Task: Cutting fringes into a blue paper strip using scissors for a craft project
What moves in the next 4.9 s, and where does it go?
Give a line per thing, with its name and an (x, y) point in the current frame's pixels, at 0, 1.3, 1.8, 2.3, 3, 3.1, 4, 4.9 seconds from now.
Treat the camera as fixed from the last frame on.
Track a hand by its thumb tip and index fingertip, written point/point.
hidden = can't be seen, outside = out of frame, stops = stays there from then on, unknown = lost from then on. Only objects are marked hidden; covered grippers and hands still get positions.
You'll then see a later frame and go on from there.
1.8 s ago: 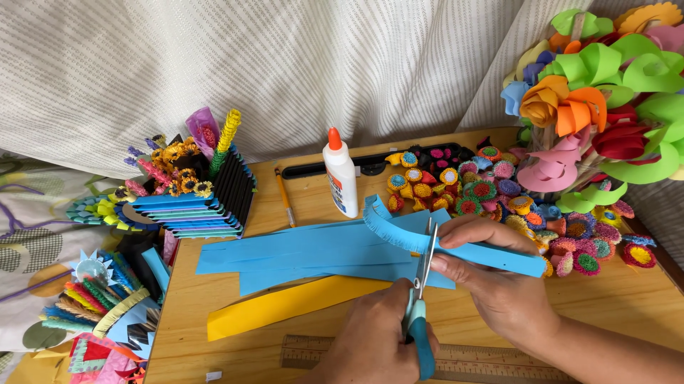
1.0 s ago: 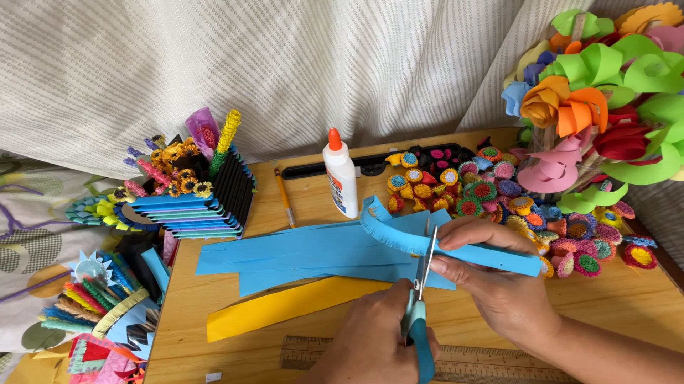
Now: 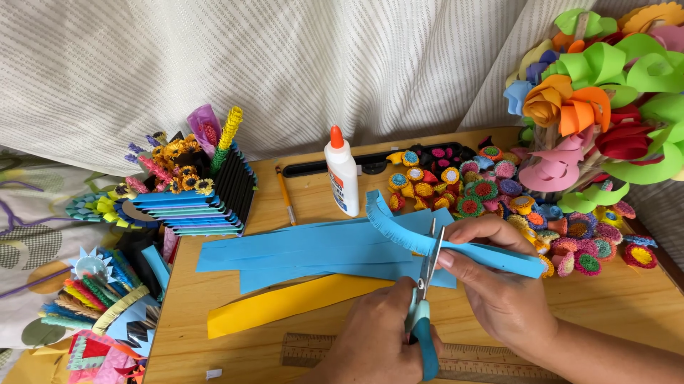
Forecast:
fringed blue paper strip: (429, 247) (423, 244) (422, 248) (420, 250) (416, 243) (415, 243) stops
right hand: (443, 261)/(456, 242) (443, 258)/(451, 238) (441, 263)/(449, 243) (442, 264)/(449, 243) (442, 261)/(448, 237) (441, 262)/(447, 237) (439, 264)/(446, 241) (439, 260)/(442, 237)

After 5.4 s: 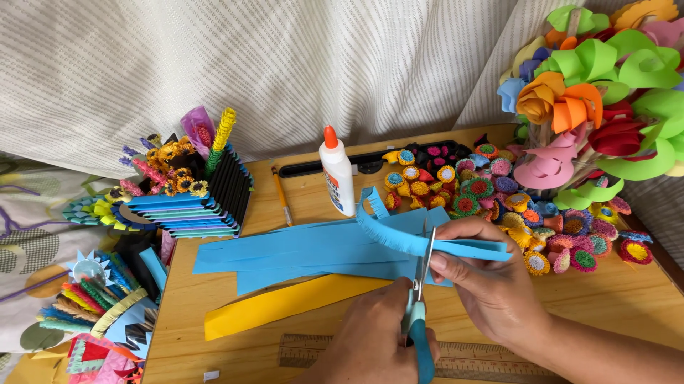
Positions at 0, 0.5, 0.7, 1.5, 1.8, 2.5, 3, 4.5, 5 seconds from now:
teal-handled scissors: (415, 300) (413, 297) (414, 299) (413, 297) (416, 299) (415, 298) (406, 303) (385, 332) (392, 308)
fringed blue paper strip: (405, 242) (404, 239) (403, 242) (399, 238) (400, 238) (396, 239) (400, 229) (394, 232) (406, 214)
left hand: (434, 339)/(411, 322) (421, 337)/(413, 316) (431, 345)/(419, 310) (422, 337)/(416, 317) (432, 343)/(421, 326) (435, 342)/(418, 319) (427, 351)/(400, 326) (355, 339)/(359, 301) (405, 350)/(367, 310)
right hand: (438, 262)/(441, 240) (438, 260)/(442, 236) (437, 263)/(439, 240) (436, 258)/(444, 236) (437, 258)/(443, 236) (436, 262)/(439, 238) (444, 250)/(444, 231) (441, 233)/(440, 225) (453, 226)/(450, 209)

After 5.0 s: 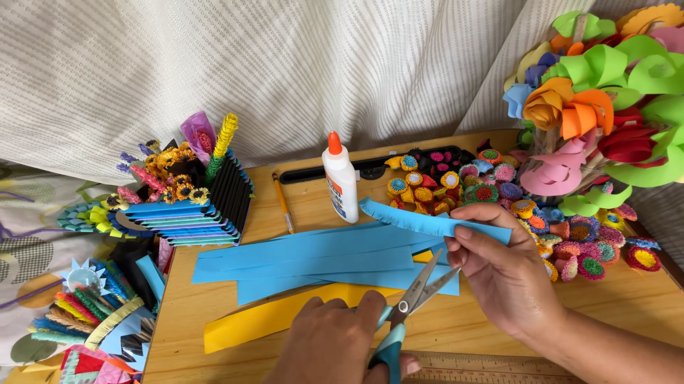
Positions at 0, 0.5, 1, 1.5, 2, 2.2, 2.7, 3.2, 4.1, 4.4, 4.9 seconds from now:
teal-handled scissors: (398, 317) (403, 308) (412, 309) stops
fringed blue paper strip: (411, 221) (404, 240) (401, 249) (398, 249) (399, 250) (400, 249) (397, 250) (396, 249) (395, 247) stops
left hand: (411, 360)/(372, 319) (422, 351)/(392, 318) (437, 353)/(411, 317) (435, 348)/(413, 309) (433, 364)/(414, 322) (432, 365)/(417, 327) (426, 352)/(413, 320) (429, 358)/(414, 322) (432, 364)/(419, 319) (418, 349)/(405, 318) (425, 361)/(407, 325)
right hand: (459, 232)/(456, 216) (453, 259)/(453, 240) (446, 269)/(449, 255) (444, 270)/(446, 255) (446, 277)/(448, 261) (445, 274)/(448, 260) (447, 272)/(449, 257) (446, 274)/(448, 258) stops

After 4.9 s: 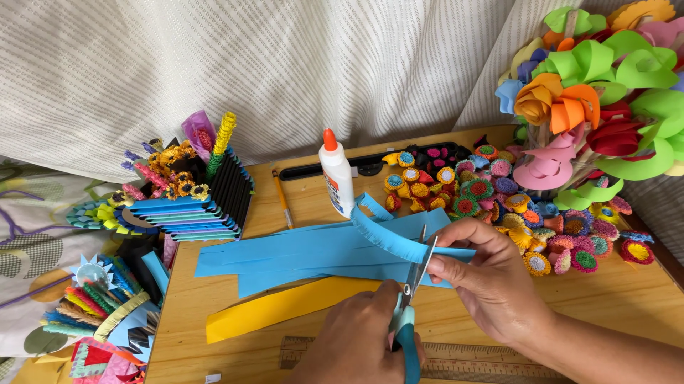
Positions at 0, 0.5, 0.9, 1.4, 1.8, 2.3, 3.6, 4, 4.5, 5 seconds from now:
fringed blue paper strip: (385, 239) (385, 239) (382, 239) (382, 233) (381, 234) (381, 233) (379, 231) stops
left hand: (418, 351)/(401, 317) (420, 354)/(400, 320) (418, 354)/(404, 314) (410, 341)/(394, 316) (409, 339)/(391, 314) (407, 339)/(395, 311) (415, 349)/(399, 320) (414, 344)/(399, 320) (403, 336)/(388, 310) (409, 344)/(392, 319)

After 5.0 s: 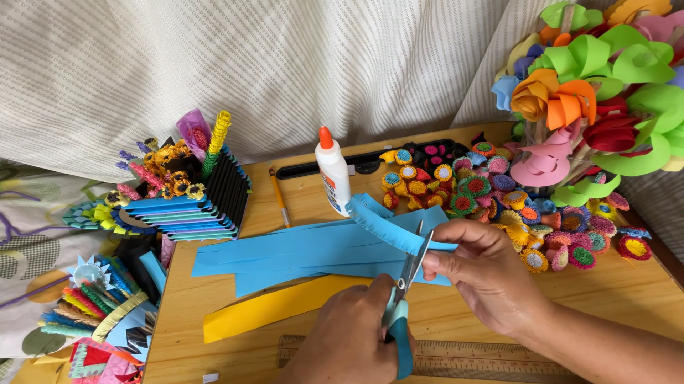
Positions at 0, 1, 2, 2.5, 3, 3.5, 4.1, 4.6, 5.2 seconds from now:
fringed blue paper strip: (374, 225) (371, 225) (367, 224) (365, 222) (366, 224) (363, 223) (361, 222) (359, 221) (357, 229)
left hand: (406, 341)/(390, 317) (411, 344)/(394, 325) (399, 335)/(385, 313) (412, 345)/(401, 324) (396, 332)/(385, 307) (400, 332)/(388, 308) (409, 346)/(397, 326) (409, 344)/(401, 325) (405, 338)/(393, 317)

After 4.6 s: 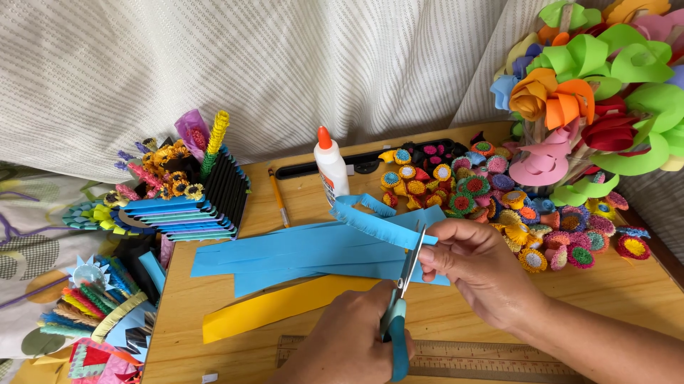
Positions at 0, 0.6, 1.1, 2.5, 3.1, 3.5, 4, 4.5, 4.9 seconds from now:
teal-handled scissors: (398, 298) (396, 295) (394, 294) (375, 309) stops
left hand: (409, 344)/(401, 325) (405, 338)/(393, 317) (402, 336)/(390, 309) (347, 350)/(346, 326) (354, 353)/(354, 323) (351, 351)/(358, 325) (351, 348)/(357, 324) stops
right hand: (425, 256)/(426, 243) (426, 257)/(432, 245) (426, 257)/(433, 246) (419, 282)/(399, 272) (415, 287)/(398, 272) (415, 287)/(398, 268) stops

